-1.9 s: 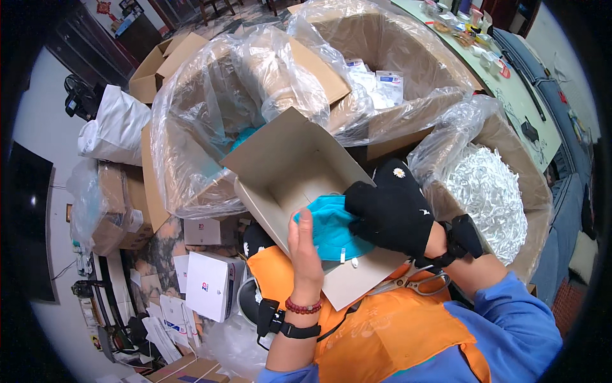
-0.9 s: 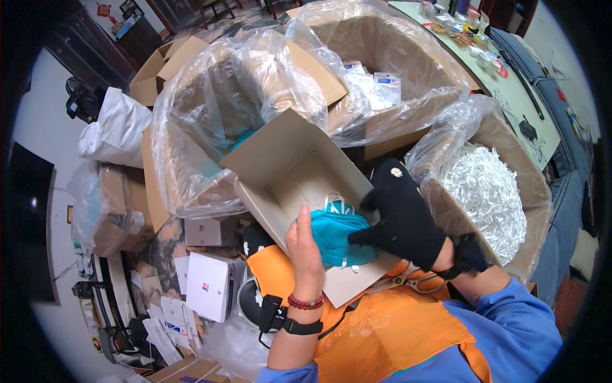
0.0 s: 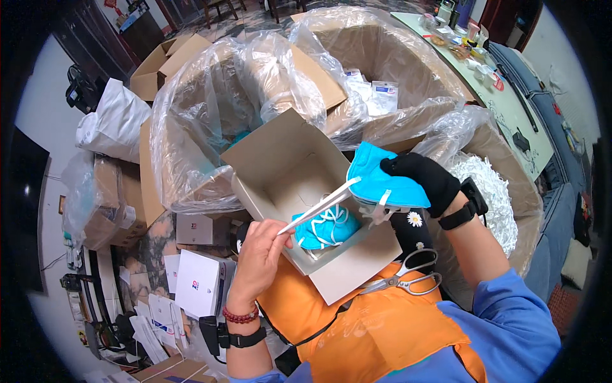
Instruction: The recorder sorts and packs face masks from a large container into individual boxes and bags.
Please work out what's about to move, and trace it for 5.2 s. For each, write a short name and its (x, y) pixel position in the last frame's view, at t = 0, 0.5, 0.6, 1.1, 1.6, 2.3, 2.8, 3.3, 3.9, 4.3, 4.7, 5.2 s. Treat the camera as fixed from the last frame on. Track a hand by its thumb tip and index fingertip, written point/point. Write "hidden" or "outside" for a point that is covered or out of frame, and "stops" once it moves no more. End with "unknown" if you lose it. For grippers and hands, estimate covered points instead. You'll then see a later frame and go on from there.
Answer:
stack of teal face masks: (384, 180) (386, 171) (384, 174) (365, 192) (391, 171) (387, 188) (406, 166) (396, 168) (392, 165) (396, 159) (414, 219) (357, 253)
left hand: (285, 234)/(292, 238) (295, 210)/(306, 213) (305, 205)/(313, 207) (345, 202)/(343, 204) (309, 228)/(318, 221) (360, 229)/(348, 186) (329, 246)/(339, 252) (331, 250)/(348, 260) (330, 248)/(346, 249) (334, 256)/(349, 253) (317, 246)/(324, 246) (335, 259)/(334, 268)
right hand: (388, 163)/(373, 167) (382, 168)/(364, 168) (381, 164)/(355, 170) (367, 190)/(353, 186) (400, 157)/(387, 154) (396, 171)/(383, 168) (417, 146)/(403, 142) (407, 150)/(393, 145) (409, 144)/(389, 140) (413, 137)/(391, 132) (428, 202)/(382, 200) (351, 249)/(330, 226)

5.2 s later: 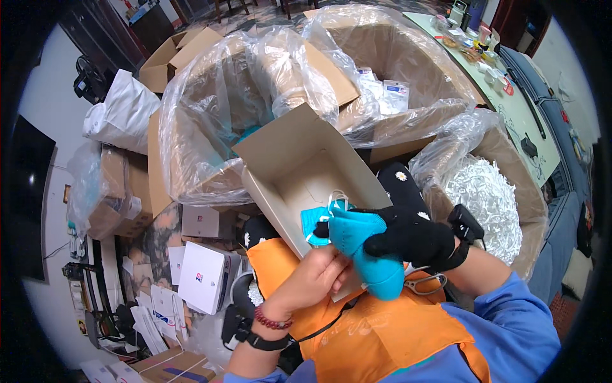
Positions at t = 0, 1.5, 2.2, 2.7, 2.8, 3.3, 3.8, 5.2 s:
stack of teal face masks: (366, 249) (409, 190) (393, 165) (416, 117) (437, 110) (369, 264) (395, 277) (369, 202)
left hand: (344, 254)/(342, 263) (260, 308)/(250, 298) (380, 258)/(378, 213) (359, 250)/(365, 263) (349, 258)/(355, 273) (334, 257)/(342, 253) (357, 301)/(372, 287) (241, 272)/(249, 278)
right hand: (362, 245)/(341, 222) (418, 146)/(390, 156) (410, 133)/(375, 127) (431, 101)/(410, 91) (450, 94)/(425, 84) (370, 274)/(350, 248) (372, 291)/(365, 275) (378, 204)/(367, 193)

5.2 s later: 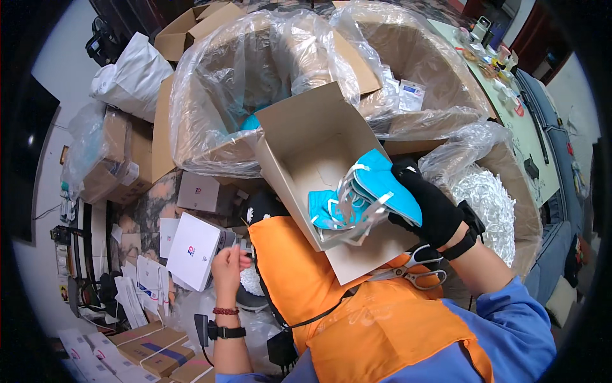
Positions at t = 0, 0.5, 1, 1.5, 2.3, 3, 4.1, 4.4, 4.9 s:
stack of teal face masks: (385, 187) (363, 209) (354, 262) (346, 254) (329, 217) (334, 231) (316, 237) (341, 231) (320, 231)
bunch of white elastic straps: hidden hidden hidden hidden hidden hidden (348, 206) (354, 198) (347, 248)
left hand: (238, 248)/(246, 256) (348, 197)/(352, 189) (355, 241)/(355, 230) (344, 214)/(335, 218) (302, 170)/(297, 179) (329, 176)/(320, 190) (298, 160)/(325, 173) (349, 174)/(328, 189) (321, 173)/(309, 187)
right hand: (395, 190)/(383, 178) (387, 210)/(379, 199) (371, 236)/(361, 214) (372, 233)/(366, 223) (380, 285)/(368, 281) (344, 225)/(331, 212) (340, 223)/(337, 210) (352, 210)/(351, 193) (362, 268)/(365, 263)

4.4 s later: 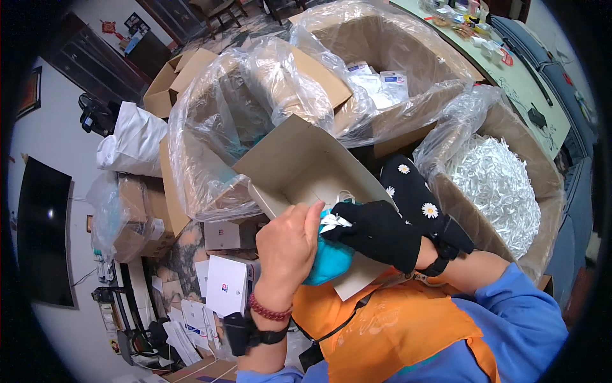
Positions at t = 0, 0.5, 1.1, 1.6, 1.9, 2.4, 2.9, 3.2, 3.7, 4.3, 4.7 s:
stack of teal face masks: (327, 257) (305, 261) (323, 254) (293, 242) (311, 254) (307, 252) (267, 234) (302, 232) (304, 248) (220, 221) (276, 218)
bunch of white elastic straps: (334, 222) (332, 271) (351, 205) (345, 219) (325, 215) (332, 263) (340, 239) (314, 205) (308, 176) (526, 122) (412, 170)
left hand: (318, 205)/(307, 221) (295, 209)/(291, 223) (308, 211)/(302, 227) (272, 199)/(275, 213) (299, 209)/(291, 227) (294, 202)/(290, 221) (226, 194)/(244, 214) (261, 188)/(276, 217) (271, 194)/(287, 213) (199, 194)/(215, 200) (252, 158)/(263, 195)
right hand: (333, 234)/(331, 218) (349, 288)/(352, 282) (358, 235)/(351, 232) (346, 233)/(336, 220) (323, 230)/(314, 214) (327, 276)/(325, 270) (331, 258)/(337, 246) (307, 267)/(311, 212) (325, 226)/(310, 213) (526, 129)/(524, 117) (398, 197)/(397, 182)

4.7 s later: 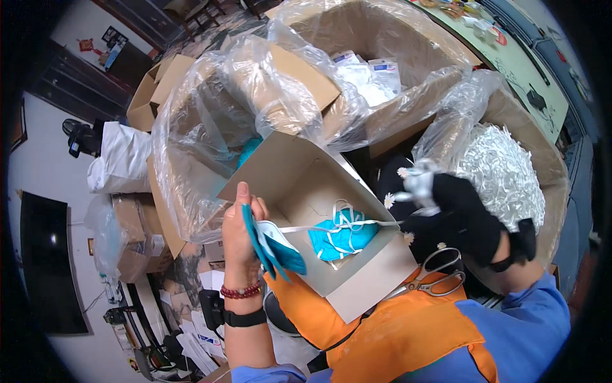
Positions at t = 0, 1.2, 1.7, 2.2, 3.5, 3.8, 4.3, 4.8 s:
stack of teal face masks: (272, 247) (188, 188) hidden hidden hidden hidden hidden hidden
small bunch of teal face masks: (342, 235) (342, 235) (342, 235) (348, 230) (366, 230) (356, 229) (327, 238) (287, 262)
bunch of white elastic straps: (418, 187) (521, 134) (511, 171) hidden hidden hidden hidden hidden
left hand: (238, 184)/(255, 223) (166, 193)/(174, 178) (239, 183)/(234, 178) (336, 244)/(346, 214) (340, 226)/(354, 209) (329, 230)/(340, 215) (281, 249)/(278, 230) (283, 261)/(298, 241)
right hand: (403, 220)/(401, 199) (532, 138)/(520, 127) (509, 186)/(512, 169) (522, 166)/(523, 153) (408, 190)/(393, 150) (384, 207)/(372, 190) (368, 209)/(369, 196) (391, 170)/(383, 149)

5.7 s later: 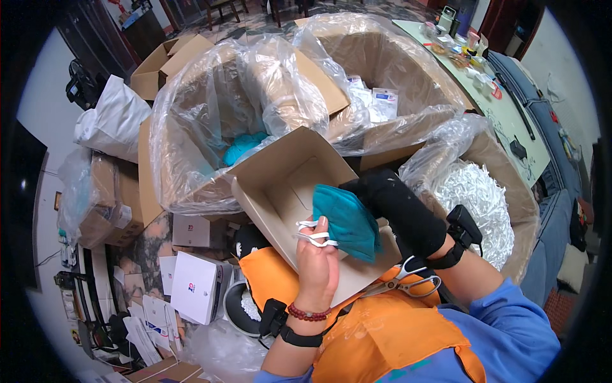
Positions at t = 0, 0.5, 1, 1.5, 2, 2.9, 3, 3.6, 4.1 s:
small bunch of teal face masks: (345, 222) (371, 181) (393, 158) (377, 178) (400, 140) (394, 136) (394, 136) (392, 133) (400, 134)
left hand: (319, 219)/(322, 220) (320, 255)/(324, 241) (341, 237)/(348, 246) (322, 240)/(301, 193) (359, 246)/(366, 251) (347, 239)/(364, 250) (347, 240)/(364, 251) (352, 242)/(371, 248) (358, 252)/(373, 246)
right hand: (355, 210)/(350, 203) (376, 186)/(373, 177) (401, 149)/(395, 147) (385, 172)/(379, 161) (408, 131)/(397, 132) (402, 126)/(395, 129) (402, 126)/(395, 129) (401, 124)/(397, 128) (408, 129)/(407, 123)

